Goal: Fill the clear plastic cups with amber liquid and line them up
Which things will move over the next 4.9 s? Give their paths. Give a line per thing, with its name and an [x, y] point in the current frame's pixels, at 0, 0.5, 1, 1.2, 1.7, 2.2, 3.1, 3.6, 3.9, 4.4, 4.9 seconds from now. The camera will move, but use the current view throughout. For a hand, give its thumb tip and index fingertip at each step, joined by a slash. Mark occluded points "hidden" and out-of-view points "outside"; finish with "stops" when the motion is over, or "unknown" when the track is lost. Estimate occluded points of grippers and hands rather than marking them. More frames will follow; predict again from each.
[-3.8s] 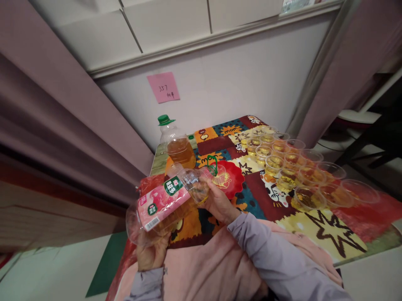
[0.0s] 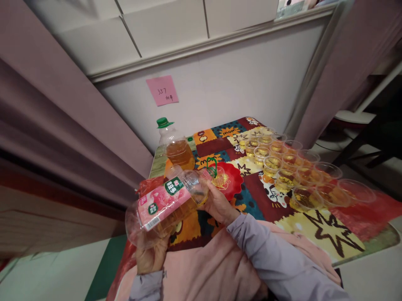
clear plastic bottle with pink label: [171, 201] [171, 201] [171, 201] [171, 201] [171, 201] [172, 202] [176, 203] [183, 199] [183, 201] [184, 202] [179, 204]
right hand: [206, 180]/[194, 181] [205, 180]/[194, 181] [204, 180]/[194, 182] [204, 180]/[195, 182] [205, 180]/[195, 182] [206, 180]/[197, 179] [197, 194]/[199, 178] [211, 182]/[206, 177] [220, 164]/[221, 165] [214, 182]/[213, 169] [216, 180]/[211, 167]

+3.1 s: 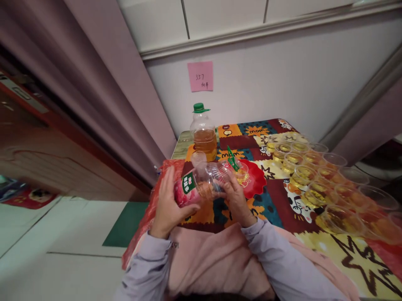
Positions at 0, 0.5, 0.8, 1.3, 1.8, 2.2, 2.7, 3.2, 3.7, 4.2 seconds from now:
clear plastic cup: [241, 173] [241, 173] [239, 172] [237, 172] [236, 173] [234, 168] [245, 153] [258, 135] [257, 141] [257, 141]
left hand: [198, 205]/[176, 172] [200, 200]/[187, 169] [200, 199]/[188, 170] [201, 200]/[187, 171] [196, 201]/[183, 172] [194, 200]/[181, 171] [192, 200]/[178, 172] [191, 200]/[178, 172] [190, 202]/[174, 172] [191, 203]/[174, 173]
right hand: [221, 181]/[222, 168] [236, 173]/[229, 169] [250, 158]/[248, 159] [235, 175]/[236, 162] [237, 173]/[234, 160] [233, 175]/[231, 161] [243, 154]/[243, 139] [255, 138]/[256, 122] [254, 144]/[257, 132] [254, 143]/[258, 132]

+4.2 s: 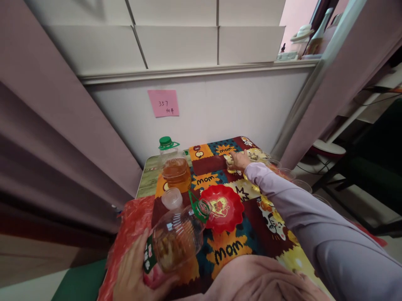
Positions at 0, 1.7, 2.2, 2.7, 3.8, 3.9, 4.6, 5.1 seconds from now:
clear plastic bottle with pink label: [173, 241] [177, 245] [172, 249] [173, 253] [175, 251] [175, 252] [175, 242] [175, 239]
clear plastic cup: hidden [172, 202] [175, 198] [177, 195] [175, 194] [174, 192] [220, 206] [221, 207]
left hand: [172, 266]/[145, 233] [178, 276]/[147, 239] [176, 280]/[142, 244] [178, 284]/[142, 245] [180, 284]/[144, 245] [180, 285]/[144, 246] [178, 275]/[144, 237] [177, 267]/[146, 234]
right hand: [229, 167]/[230, 155] [187, 195]/[182, 190] unknown

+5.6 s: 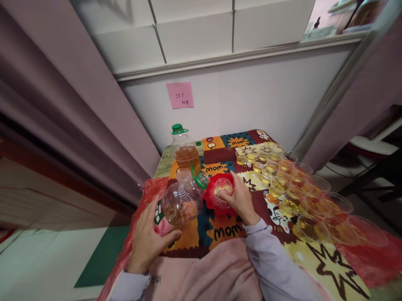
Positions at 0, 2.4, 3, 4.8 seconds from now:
left hand: [176, 225]/[159, 196] [159, 225]/[159, 213] [157, 230]/[154, 217] [146, 231]/[144, 211]
right hand: [220, 191]/[229, 172] [211, 192]/[204, 185] [211, 191]/[200, 189] [212, 191]/[201, 192]

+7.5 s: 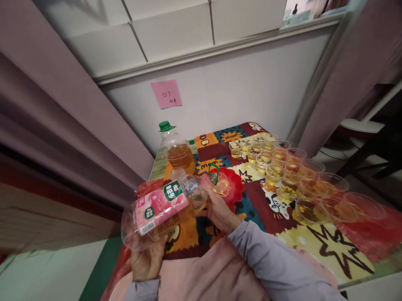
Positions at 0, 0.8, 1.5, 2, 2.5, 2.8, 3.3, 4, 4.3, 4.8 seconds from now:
clear plastic bottle with pink label: [169, 205] [169, 206] [169, 206] [169, 206] [169, 207] [170, 207] [174, 214] [169, 208] stops
right hand: [204, 184]/[195, 188] [205, 184]/[195, 188] [205, 184]/[194, 189] [205, 184]/[194, 187] [205, 184]/[195, 188] [205, 185]/[197, 185] [198, 193]/[200, 189] [217, 180]/[219, 167] [217, 187]/[218, 167] [215, 187]/[215, 175]

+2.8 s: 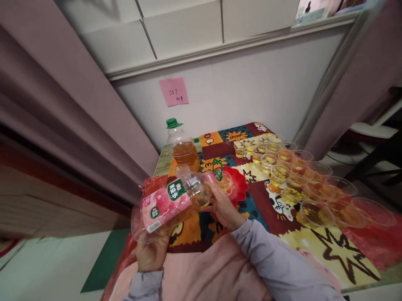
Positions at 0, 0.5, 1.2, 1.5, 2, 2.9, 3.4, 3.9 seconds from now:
clear plastic cup: [225, 183] [225, 183] [225, 183] [223, 182] [222, 183] [244, 151] stops
left hand: [146, 225]/[146, 208] [134, 224]/[142, 209] [174, 222]/[153, 192] [175, 224]/[154, 194] [175, 221]/[155, 193] [176, 222]/[156, 193] [176, 224]/[155, 194] [176, 225]/[154, 195]
right hand: [209, 181]/[201, 182] [203, 189]/[204, 185] [222, 178]/[224, 165] [220, 185]/[222, 165] [218, 185]/[219, 173] [238, 153]/[243, 139] [238, 149]/[242, 143] [238, 150]/[241, 144]

